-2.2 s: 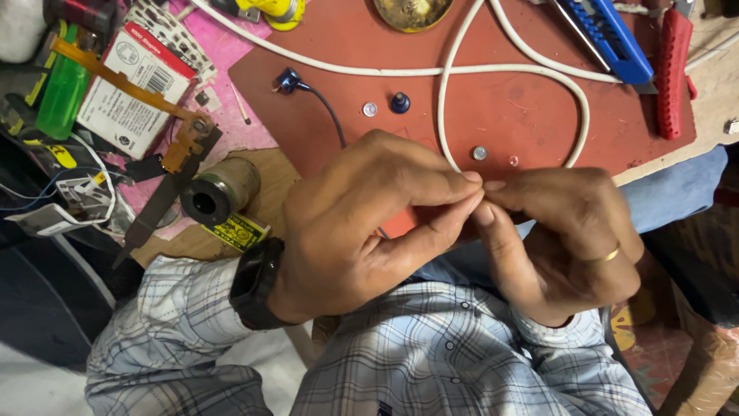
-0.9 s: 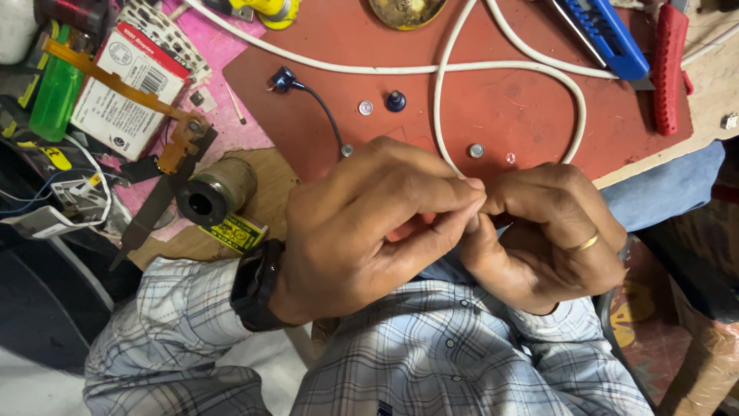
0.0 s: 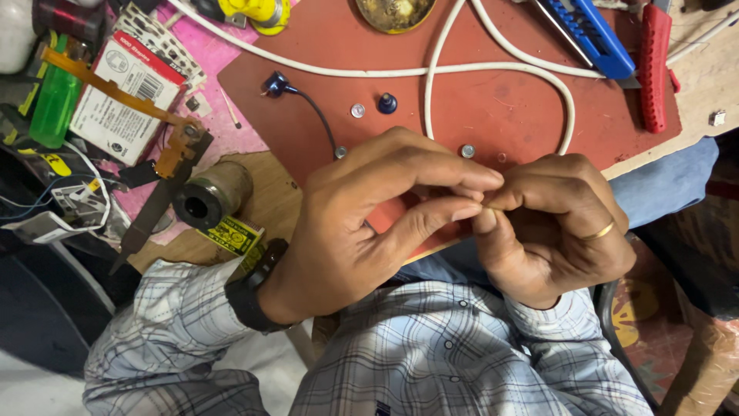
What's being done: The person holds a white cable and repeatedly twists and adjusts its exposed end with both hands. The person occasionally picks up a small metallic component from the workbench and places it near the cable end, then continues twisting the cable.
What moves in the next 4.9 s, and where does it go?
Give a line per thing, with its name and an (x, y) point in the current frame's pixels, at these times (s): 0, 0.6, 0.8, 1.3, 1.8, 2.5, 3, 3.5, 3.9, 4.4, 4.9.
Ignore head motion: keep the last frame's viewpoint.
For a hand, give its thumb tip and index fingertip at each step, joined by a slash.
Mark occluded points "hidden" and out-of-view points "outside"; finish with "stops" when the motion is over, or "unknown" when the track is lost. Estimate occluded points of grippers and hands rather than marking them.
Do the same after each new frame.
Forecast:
thin dark earphone wire with frayed strands: (484, 205) (483, 204) (486, 205) (494, 204) (492, 191) (496, 203) (486, 201) (496, 205) (496, 205) (488, 206) (482, 204)
left hand: (469, 206)/(484, 172) (469, 215)/(484, 193) (467, 211)/(482, 189) (474, 207)/(483, 185) (474, 199)/(477, 183) (479, 207)/(483, 192) (470, 199)/(475, 185) (479, 212)/(488, 197) (479, 215)/(488, 200) (470, 204)/(474, 187) (458, 202)/(461, 186)
right hand: (480, 196)/(506, 188) (483, 199)/(511, 196) (484, 197)/(512, 196) (484, 202)/(512, 193) (486, 202)/(512, 187) (505, 190)/(527, 186) (486, 213)/(511, 200) (510, 195)/(532, 185) (519, 192)/(536, 185) (504, 214)/(523, 197) (572, 147)/(593, 145)

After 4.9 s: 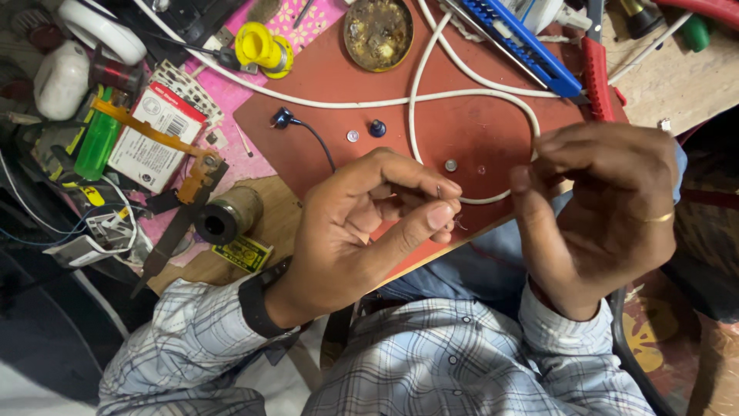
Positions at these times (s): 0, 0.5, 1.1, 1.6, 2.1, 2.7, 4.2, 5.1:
right hand: (524, 167)/(542, 165) (465, 225)/(480, 207) (487, 227)/(505, 220) (533, 190)/(548, 191) (484, 225)/(499, 189) (467, 225)/(483, 214) (529, 227)/(543, 226) (636, 259)/(629, 252)

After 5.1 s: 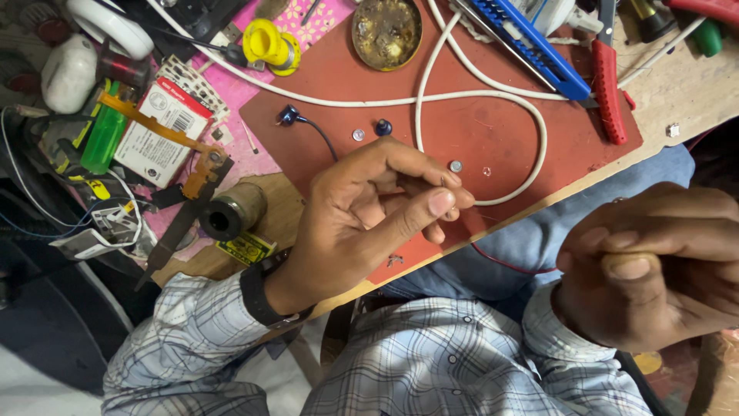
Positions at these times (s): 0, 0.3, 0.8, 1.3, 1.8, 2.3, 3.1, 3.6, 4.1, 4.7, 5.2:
thin dark earphone wire with frayed strands: (450, 199) (443, 192) (447, 193) (450, 200) (456, 203) (463, 214) (459, 209) (457, 207) (451, 203) (442, 215) (444, 244)
left hand: (437, 204)/(438, 194) (433, 200)/(433, 190) (432, 205)/(433, 190) (438, 206)/(443, 186) (441, 204)/(441, 189) (448, 205)/(450, 186) (447, 204)/(450, 197) (446, 202)/(448, 192) (436, 204)/(440, 183) (428, 213)/(429, 199) (432, 244)/(437, 222)
right hand: (635, 239)/(628, 235) (631, 182)/(631, 189) (600, 166)/(686, 130) (450, 222)/(517, 177) (461, 203)/(490, 193) (481, 224)/(520, 213) (514, 214)/(549, 201) (536, 202)/(565, 202) (629, 194)/(637, 191) (706, 201)/(719, 192) (432, 280)/(483, 197)

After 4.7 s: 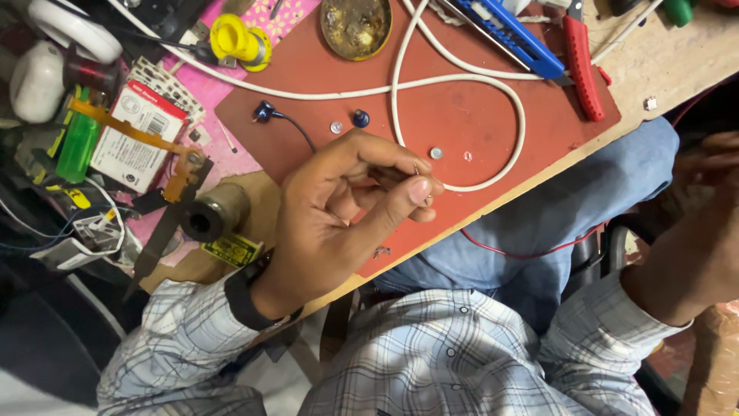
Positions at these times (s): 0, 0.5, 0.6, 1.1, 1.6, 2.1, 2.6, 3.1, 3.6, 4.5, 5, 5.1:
thin dark earphone wire with frayed strands: (427, 194) (431, 224) (430, 227) (445, 225) (450, 217) (450, 217) (449, 222) (445, 219) (443, 213) (448, 216) (443, 209) (443, 209)
left hand: (413, 194)/(413, 179) (419, 225)/(423, 202) (418, 225)/(422, 205) (430, 223)/(441, 206) (433, 213)/(447, 210) (430, 209)/(441, 202) (431, 217)/(441, 213) (425, 213)/(432, 207) (424, 207)/(426, 202) (431, 216)/(435, 212) (426, 206)/(428, 201) (425, 205)/(426, 199)
right hand: (692, 171)/(706, 161) (422, 261)/(465, 172) (430, 243)/(454, 177) (461, 216)/(481, 205) (476, 202)/(496, 194) (481, 217)/(501, 208) (518, 218)/(506, 212) (520, 230)/(520, 231) (519, 272)/(535, 266) (563, 218)/(559, 210) (542, 263)/(541, 255) (528, 275)/(529, 267)

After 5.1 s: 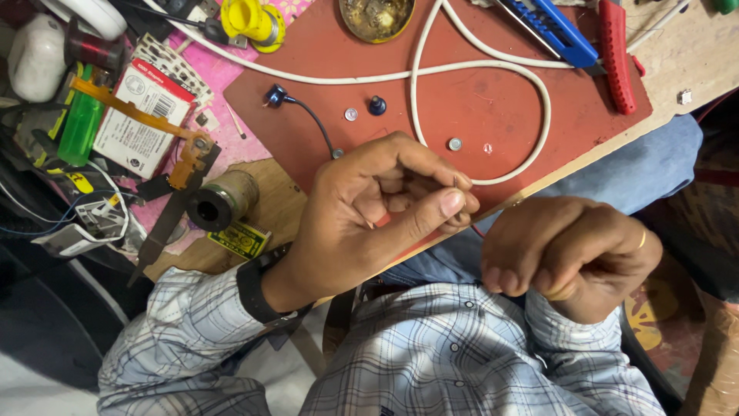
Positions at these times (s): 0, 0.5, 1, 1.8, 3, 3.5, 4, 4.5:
thin dark earphone wire with frayed strands: (464, 206) (456, 202) (465, 211) (465, 211) (463, 209) (461, 212) (461, 224) (464, 222)
left hand: (446, 201)/(446, 195) (445, 206)/(446, 194) (444, 209)/(445, 203) (444, 204)/(443, 205) (442, 205)/(444, 201) (441, 214)/(446, 205) (436, 225)/(442, 213) (441, 217)/(445, 204)
right hand: (555, 278)/(554, 270) (481, 220)/(517, 184) (479, 211)/(491, 194) (502, 216)/(521, 193) (561, 222)/(574, 197) (580, 241)/(684, 184) (453, 242)/(486, 191) (475, 222)/(495, 210)

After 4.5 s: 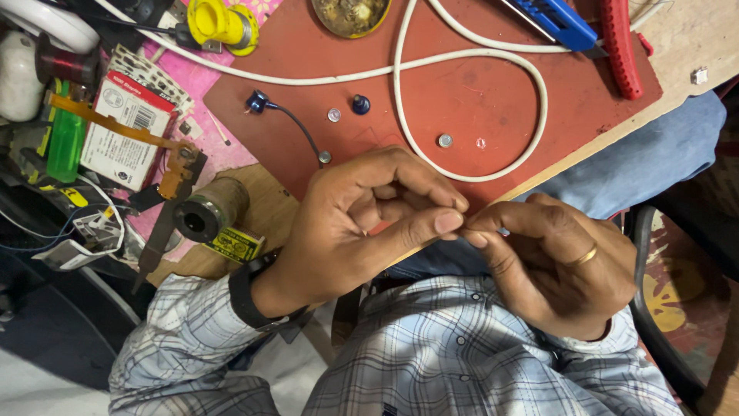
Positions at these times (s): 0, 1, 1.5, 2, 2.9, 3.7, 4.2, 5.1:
thin dark earphone wire with frayed strands: (463, 223) (459, 212) (420, 175) (420, 186) (404, 181) (381, 138) (404, 106) (416, 122)
left hand: (438, 219)/(442, 206) (440, 218)/(434, 209) (400, 182)/(392, 177) (398, 195)/(393, 182) (385, 186)/(377, 171) (365, 148)/(359, 130) (388, 118)/(379, 109) (398, 124)/(393, 119)
right hand: (475, 221)/(496, 209) (498, 211)/(521, 199) (504, 113)/(491, 80) (730, 113)/outside outside (493, 21)/outside (413, 115)/(429, 85) (421, 116)/(446, 93)

